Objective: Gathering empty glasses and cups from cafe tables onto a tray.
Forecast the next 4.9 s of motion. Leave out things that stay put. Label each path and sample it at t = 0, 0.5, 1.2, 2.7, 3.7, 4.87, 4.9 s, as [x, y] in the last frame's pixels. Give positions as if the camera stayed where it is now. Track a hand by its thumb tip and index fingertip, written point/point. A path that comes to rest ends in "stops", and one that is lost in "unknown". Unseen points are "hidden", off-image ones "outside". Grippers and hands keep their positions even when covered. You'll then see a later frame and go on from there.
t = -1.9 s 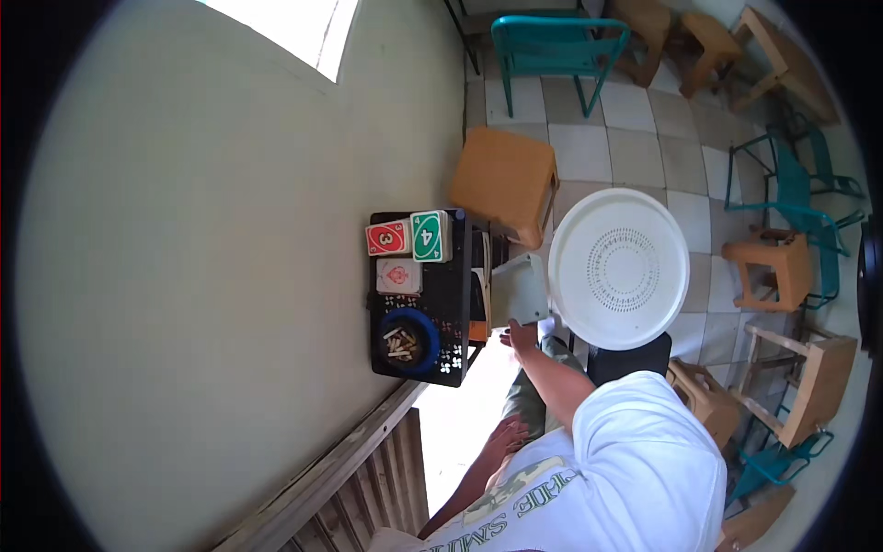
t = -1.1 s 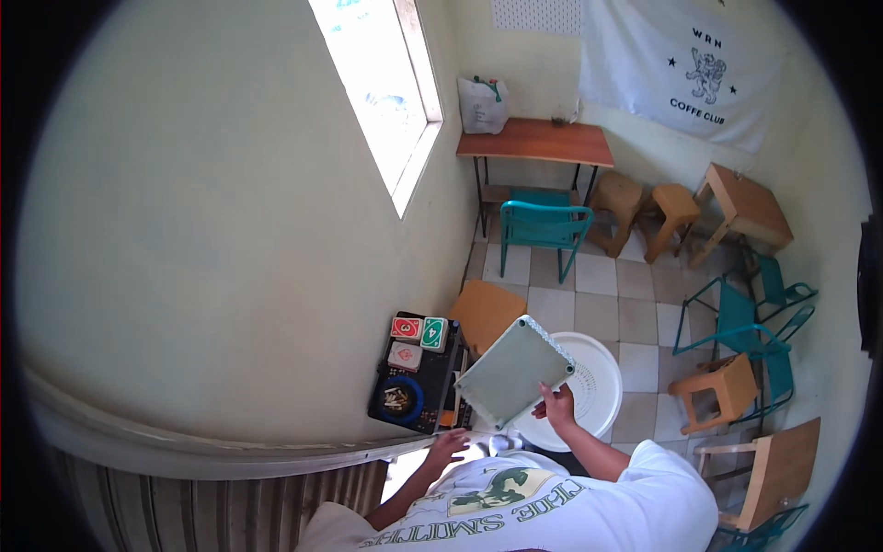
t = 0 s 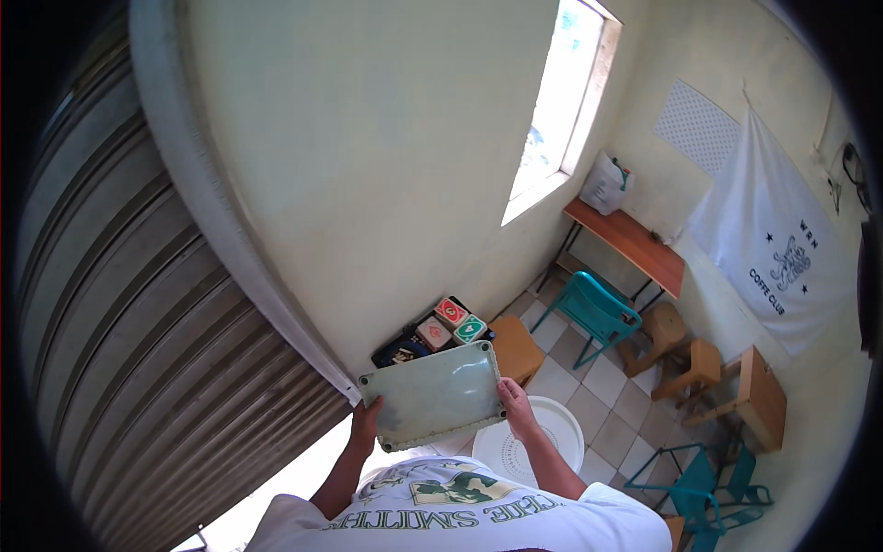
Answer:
pale green rectangular tray: [433, 396] [351, 417] [282, 479] outside outside outside outside
left hand: [379, 398]/[384, 391] [288, 431]/[303, 419] [229, 500]/[246, 485] outside outside unknown
right hand: [500, 383]/[491, 384] [416, 389]/[408, 393] [328, 450]/[321, 447] [226, 501]/[238, 507] outside [153, 545]/[160, 548] [151, 544]/[158, 546]

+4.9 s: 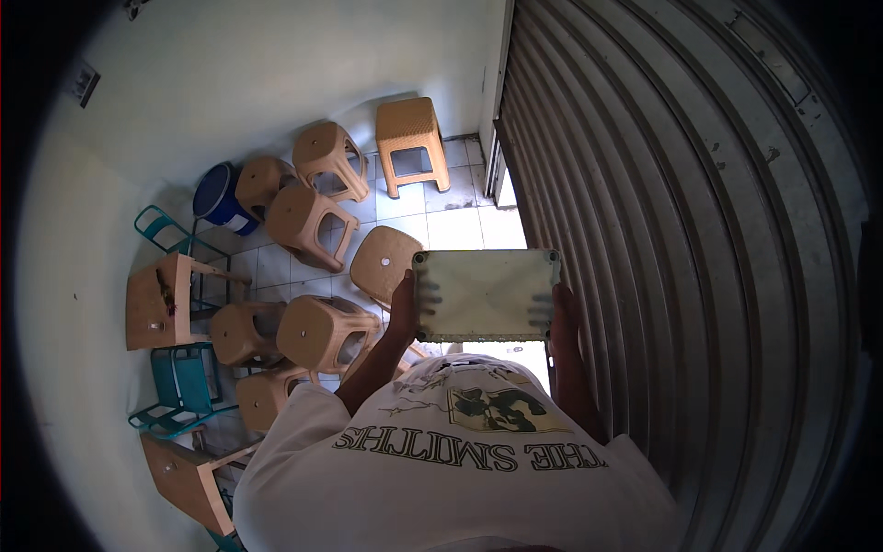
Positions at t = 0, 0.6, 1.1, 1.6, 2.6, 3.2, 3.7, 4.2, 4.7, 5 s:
pale green rectangular tray: [486, 295] [496, 279] [488, 246] [488, 201] [492, 213] [474, 151] [420, 96] [369, 105] [338, 134] [309, 148]
left hand: [406, 270]/[428, 274] [424, 247]/[442, 254] [427, 209]/[441, 220] [436, 167]/[448, 181] [443, 179]/[453, 192] [425, 134]/[437, 145] [372, 98]/[386, 104] [334, 128]/[341, 135] [327, 164]/[330, 174] [300, 182]/[308, 185]
right hand: [558, 287]/[548, 285] [562, 282]/[555, 278] [539, 255]/[546, 246] [532, 216]/[540, 212] [536, 227]/[542, 222] [517, 151]/[519, 148] [459, 79]/[461, 81] [392, 73]/[389, 79] [341, 98]/[336, 105] [304, 113]/[300, 122]

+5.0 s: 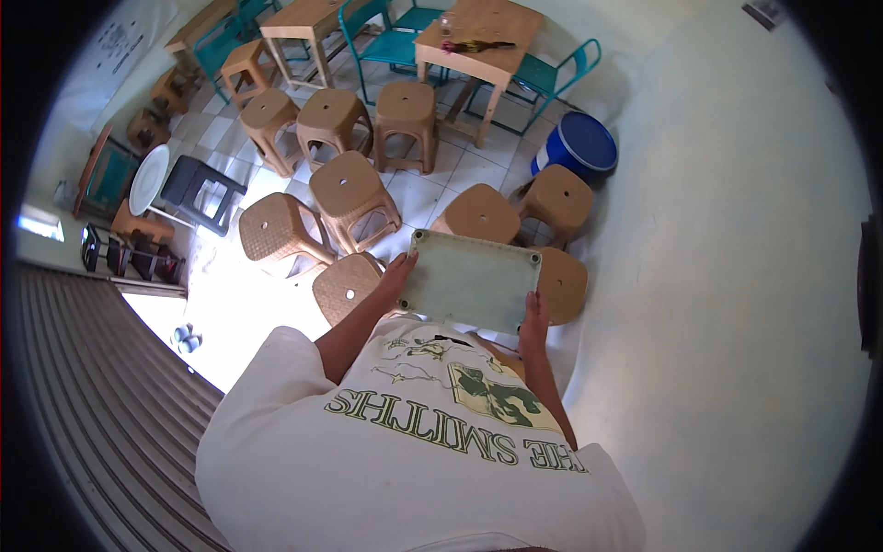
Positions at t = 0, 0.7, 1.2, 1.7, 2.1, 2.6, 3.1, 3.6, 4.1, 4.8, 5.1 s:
pale green rectangular tray: [469, 280] [433, 215] [448, 151] [416, 120] [385, 82] [366, 79] [383, 76] [423, 62] [471, 41] [511, 50] [522, 47]
left hand: [414, 251]/[422, 258] [368, 218]/[381, 221] [376, 161]/[389, 163] [350, 139]/[363, 142] [328, 99]/[340, 102] [315, 98]/[328, 102] [335, 88]/[347, 94] [377, 66]/[386, 74] [427, 43]/[431, 51] [468, 44]/[479, 54] [474, 49]/[470, 51]
right hand: [532, 294]/[532, 282] [496, 206]/[489, 202] [507, 142]/[500, 137] [475, 110]/[469, 107] [444, 76]/[439, 74] [424, 68]/[423, 70] [441, 72]/[439, 74] [474, 70]/[473, 73] [513, 50]/[511, 54] [550, 69]/[548, 73] [562, 60]/[557, 64]

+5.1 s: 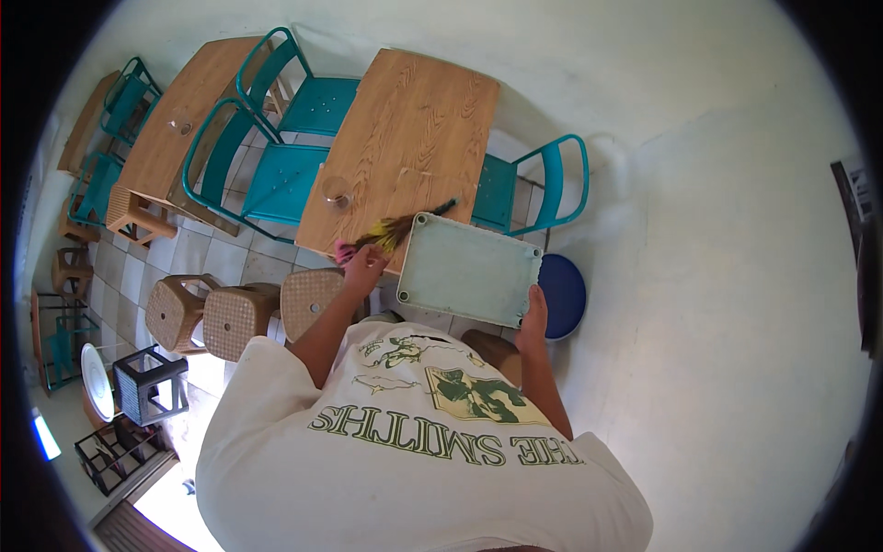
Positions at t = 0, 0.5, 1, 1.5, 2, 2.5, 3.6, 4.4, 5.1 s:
pale green rectangular tray: [468, 270] [499, 221] [499, 188] [511, 193] [488, 189] [423, 221] stops
bunch of pink and yellow dried flowers: [390, 232] [392, 234] [402, 222] [426, 145] stops
clear drinking glass: [337, 193] [337, 193] [337, 193] [337, 193] [337, 193] [337, 193] [337, 198] [393, 237] [383, 236]
left hand: [388, 257]/[383, 249] [383, 255]/[381, 234] [390, 237]/[391, 227] [417, 160]/[416, 153] [420, 188]/[412, 192] [372, 260]/[382, 262] [347, 207]/[322, 184] [402, 251]/[385, 222] [391, 251]/[368, 217]
right hand: [533, 288]/[524, 281] [555, 258]/[545, 250] [552, 206]/[540, 204] [556, 202]/[547, 204] [530, 190]/[523, 193] [452, 200]/[450, 204] [491, 230]/[492, 228] [496, 236]/[496, 236] [485, 229]/[486, 227]

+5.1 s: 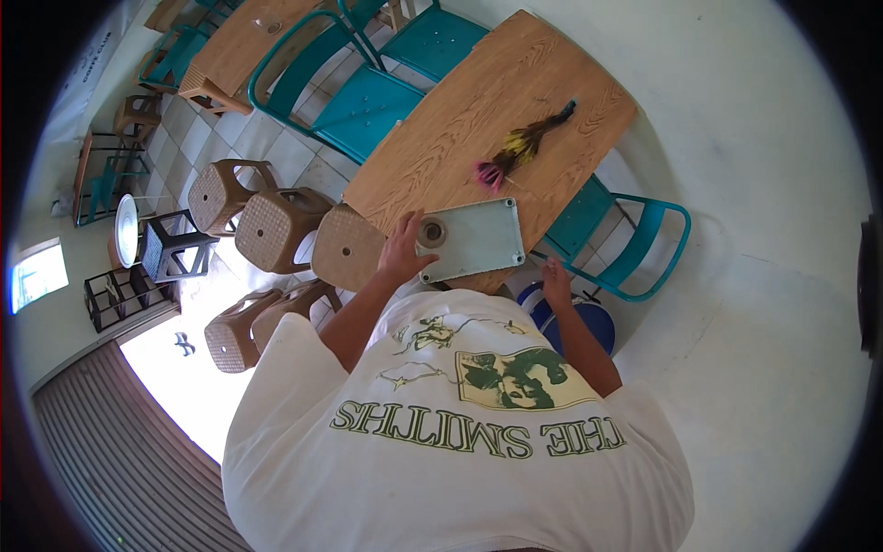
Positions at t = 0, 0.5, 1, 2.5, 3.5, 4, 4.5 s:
pale green rectangular tray: [469, 240] [468, 239] [470, 241] [394, 326] [328, 449] [281, 455] [236, 445]
clear drinking glass: [432, 232] [432, 232] [432, 234] [349, 349] [314, 475] [274, 481] [231, 470]
left hand: [431, 254]/[421, 209] [426, 257]/[410, 230] [417, 257]/[411, 237] [351, 369]/[345, 342] [321, 473]/[313, 452] [287, 483]/[276, 461] [249, 479]/[244, 455]
right hand: [543, 264]/[547, 259] [513, 228]/[525, 217] [518, 227]/[517, 216] [440, 231]/[430, 213] [296, 377]/[298, 370] [235, 397]/[240, 395] [186, 394]/[191, 396]

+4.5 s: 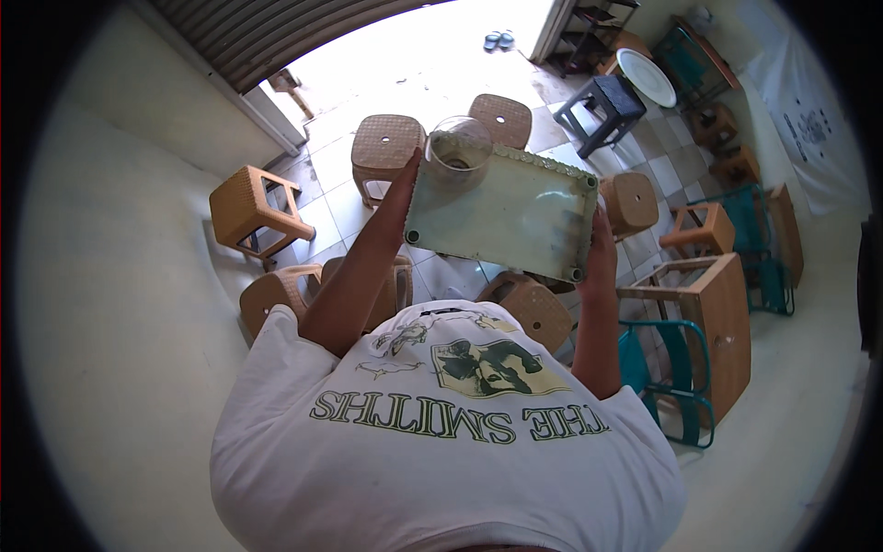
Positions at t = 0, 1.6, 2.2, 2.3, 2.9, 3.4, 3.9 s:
pale green rectangular tray: [501, 211] [368, 108] [313, 120] [305, 117] [271, 86] [264, 80] [243, 72]
clear drinking glass: [458, 152] [311, 108] [259, 138] [251, 137] [229, 109] [222, 104] [206, 92]
left hand: [416, 152]/[448, 161] [289, 126]/[315, 108] [244, 157]/[262, 136] [239, 155]/[255, 134] [215, 126]/[231, 110] [208, 116]/[222, 103] [191, 108]/[208, 96]
right hand: [601, 210]/[583, 194] [431, 57]/[414, 62] [356, 58]/[342, 64] [345, 56]/[332, 64] [303, 31]/[295, 43] [293, 27]/[284, 40] [277, 21]/[269, 32]

